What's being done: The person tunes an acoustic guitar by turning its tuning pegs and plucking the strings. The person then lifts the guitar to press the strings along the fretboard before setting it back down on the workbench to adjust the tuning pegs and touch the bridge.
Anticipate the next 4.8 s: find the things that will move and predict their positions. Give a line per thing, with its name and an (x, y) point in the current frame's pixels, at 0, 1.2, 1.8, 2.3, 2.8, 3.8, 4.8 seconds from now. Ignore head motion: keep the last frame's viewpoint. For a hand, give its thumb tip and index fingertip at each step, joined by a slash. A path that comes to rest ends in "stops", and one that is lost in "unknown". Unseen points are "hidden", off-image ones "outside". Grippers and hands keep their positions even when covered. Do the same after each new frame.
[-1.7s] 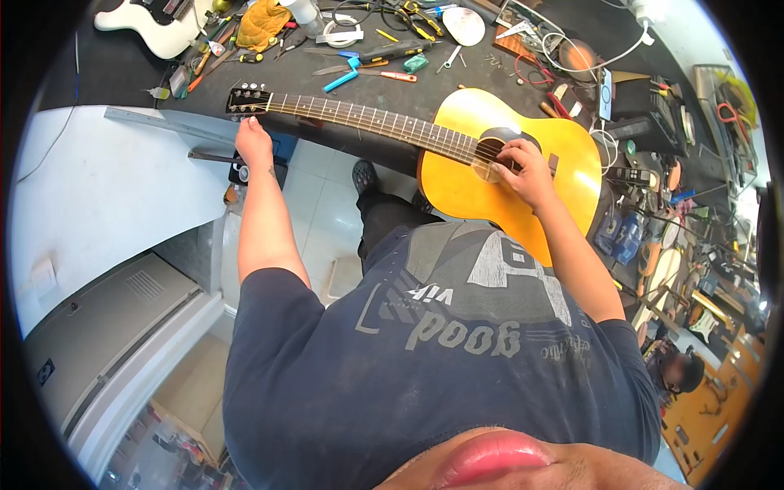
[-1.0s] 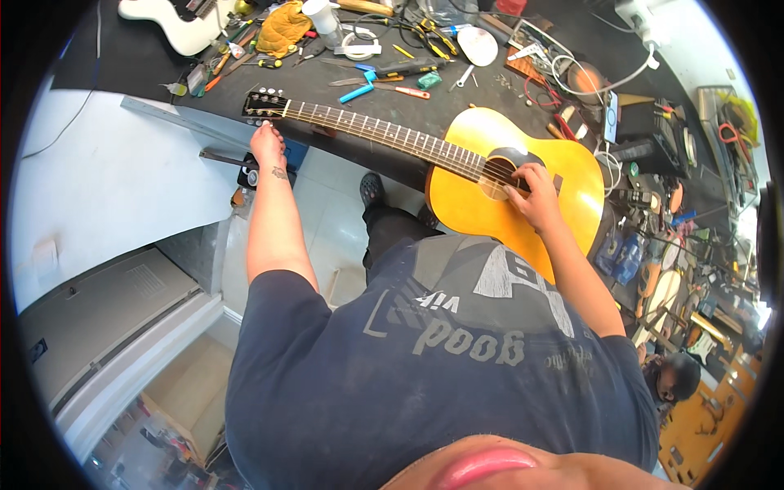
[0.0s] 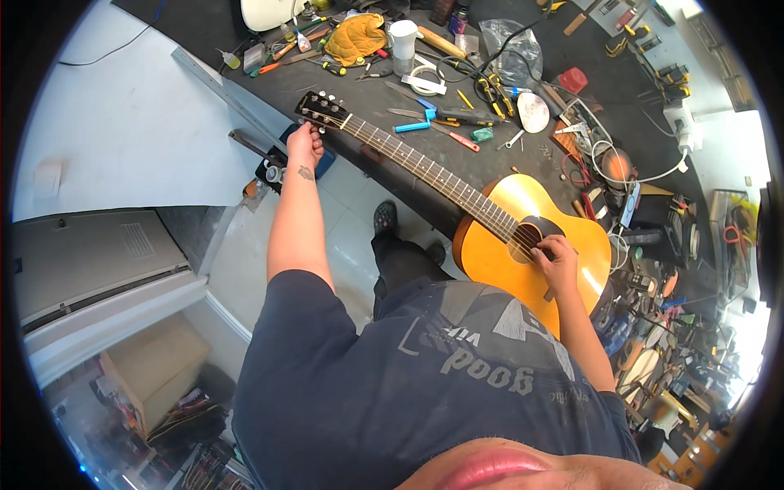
left hand: (311, 118)/(312, 126) (298, 114)/(304, 122) (306, 118)/(300, 118) (304, 117)/(303, 122) (296, 114)/(299, 120) (321, 100)/(326, 97) (330, 99)/(335, 101)

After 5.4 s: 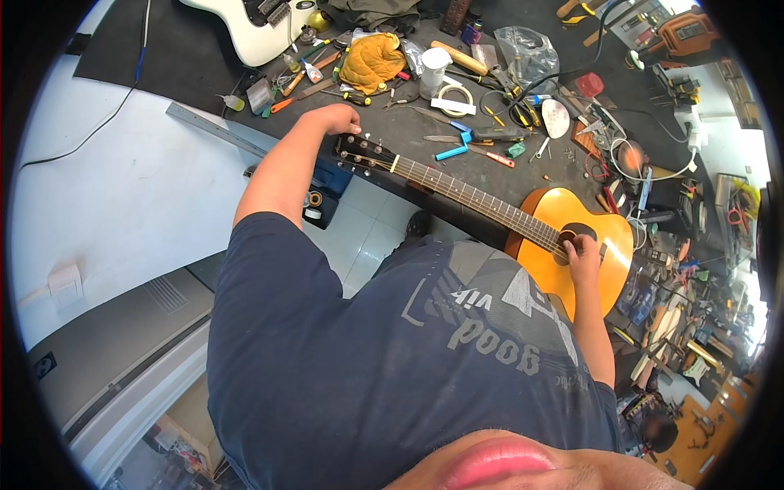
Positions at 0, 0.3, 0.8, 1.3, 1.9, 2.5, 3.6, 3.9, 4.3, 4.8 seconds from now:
left hand: (358, 130)/(355, 126) (365, 132)/(369, 128) (369, 132)/(371, 131) (370, 132)/(371, 130) (379, 138)/(383, 137) (385, 138)/(377, 136) (458, 204)/(456, 204) (467, 198)/(468, 200) (463, 209)/(467, 211) (469, 173)/(472, 170)

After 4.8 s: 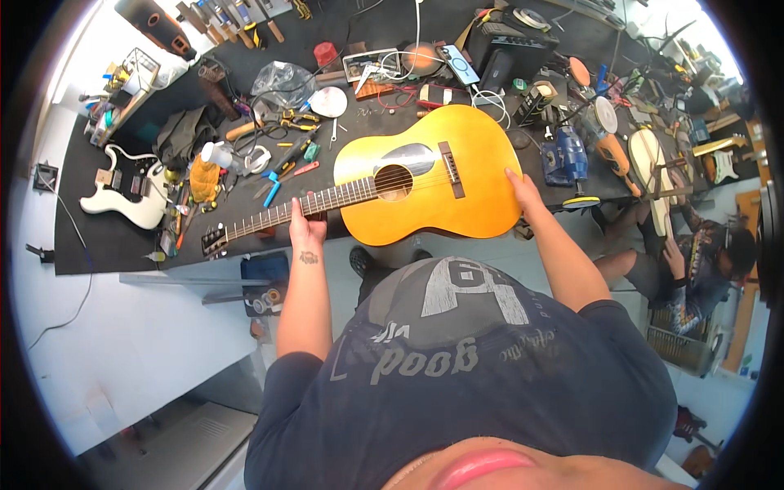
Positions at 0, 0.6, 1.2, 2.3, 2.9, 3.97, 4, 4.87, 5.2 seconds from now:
yellow acoustic guitar: (392, 186) (377, 201) (369, 217) (384, 201) (392, 203) (373, 203) (375, 201) (386, 188) (387, 189)
left hand: (292, 197)/(301, 192) (219, 182)/(222, 189) (162, 208)/(187, 170) (102, 261)/(111, 220) (98, 261)/(107, 222) (130, 230)/(143, 235) (132, 229)/(143, 236) (124, 199)/(133, 214) (125, 190)/(135, 209)
right hand: (510, 165)/(508, 174) (508, 159)/(515, 176) (377, 166)/(375, 155) (385, 158)/(392, 156) (389, 160)/(393, 161) (509, 140)/(490, 146) (510, 137)/(492, 141) (445, 163)/(444, 160) (448, 164)/(441, 160)

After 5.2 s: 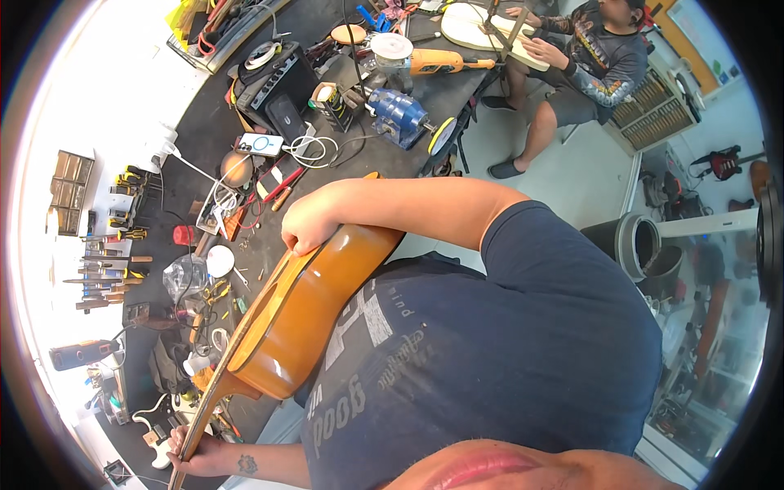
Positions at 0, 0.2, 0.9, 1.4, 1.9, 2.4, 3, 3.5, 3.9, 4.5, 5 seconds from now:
yellow acoustic guitar: (282, 312) (282, 314) (287, 319) (279, 334) (277, 332) (277, 325) (279, 325) (280, 325) stops
left hand: (167, 447)/(182, 451) (168, 449)/(183, 453) (188, 475)/(186, 463) (187, 487)/(183, 465) (183, 485)/(182, 464) (177, 482)/(173, 459) (176, 480)/(174, 459) (179, 482)/(175, 459) (180, 483)/(177, 460) (185, 484)/(180, 463) (188, 489)/(183, 467)
right hand: (302, 250)/(300, 246) (302, 251)/(299, 248) (308, 253)/(307, 246) (312, 238)/(306, 236) (311, 239)/(309, 238) (306, 211)/(291, 209) (322, 213)/(310, 224) (321, 217)/(302, 222) (324, 220)/(309, 227) (325, 225)/(309, 234) (326, 224)/(313, 237)

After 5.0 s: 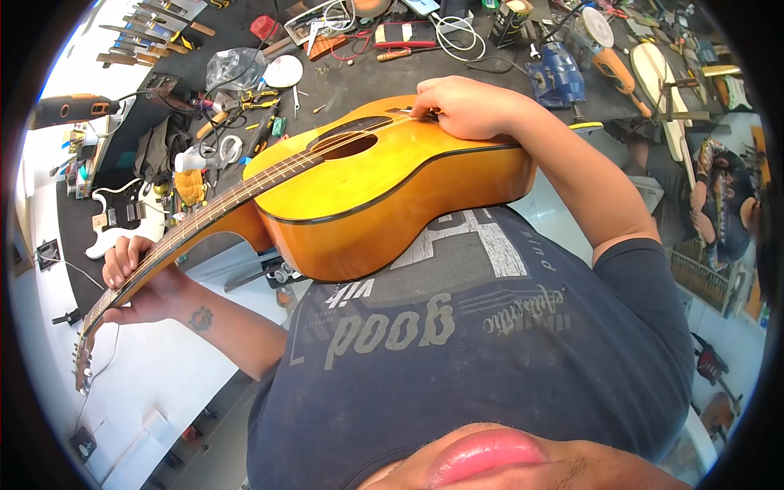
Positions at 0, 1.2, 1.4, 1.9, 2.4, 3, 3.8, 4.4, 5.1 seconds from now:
yellow acoustic guitar: (341, 183) (342, 174) (354, 166) (344, 175) (337, 179) (337, 175) (300, 185) (271, 206) (272, 226)
right hand: (446, 110)/(421, 112) (424, 118)/(401, 117) (424, 117)/(408, 106) (446, 112)/(414, 108) (451, 115)/(409, 107) (449, 110)/(404, 103) (248, 179)/(211, 167) (255, 169)/(231, 170) (272, 172)/(247, 172)

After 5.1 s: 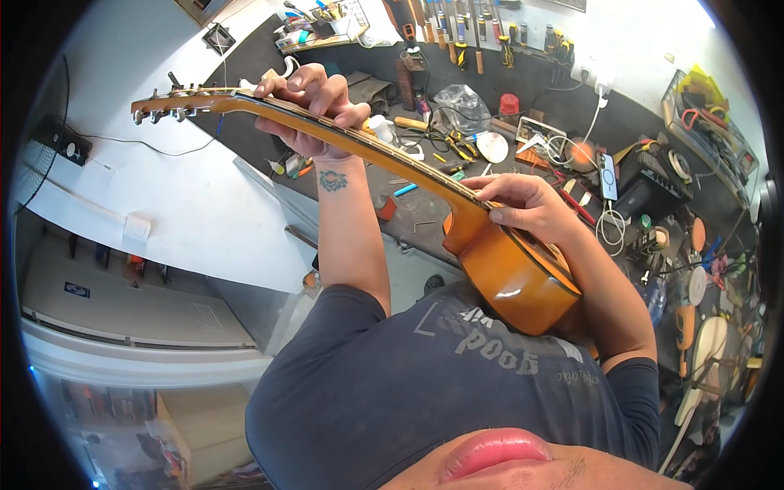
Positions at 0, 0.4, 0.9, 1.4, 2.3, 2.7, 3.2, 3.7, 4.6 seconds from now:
yellow acoustic guitar: (488, 243) (500, 239) (503, 244) (505, 246) (506, 240) (503, 242) (509, 247) stops
left hand: (258, 122)/(255, 97) (294, 132)/(312, 100) (285, 144)/(309, 113) (300, 149)/(328, 118) (363, 172)/(434, 160) (367, 168)/(449, 160) (386, 156)/(438, 151) (381, 155)/(424, 151) (353, 160)/(409, 150)
right hand: (493, 214)/(478, 197) (530, 210)/(528, 210) (528, 205)/(523, 199) (530, 208)/(524, 186) (541, 214)/(531, 204) (531, 217)/(528, 206) (548, 238)/(547, 238) stops

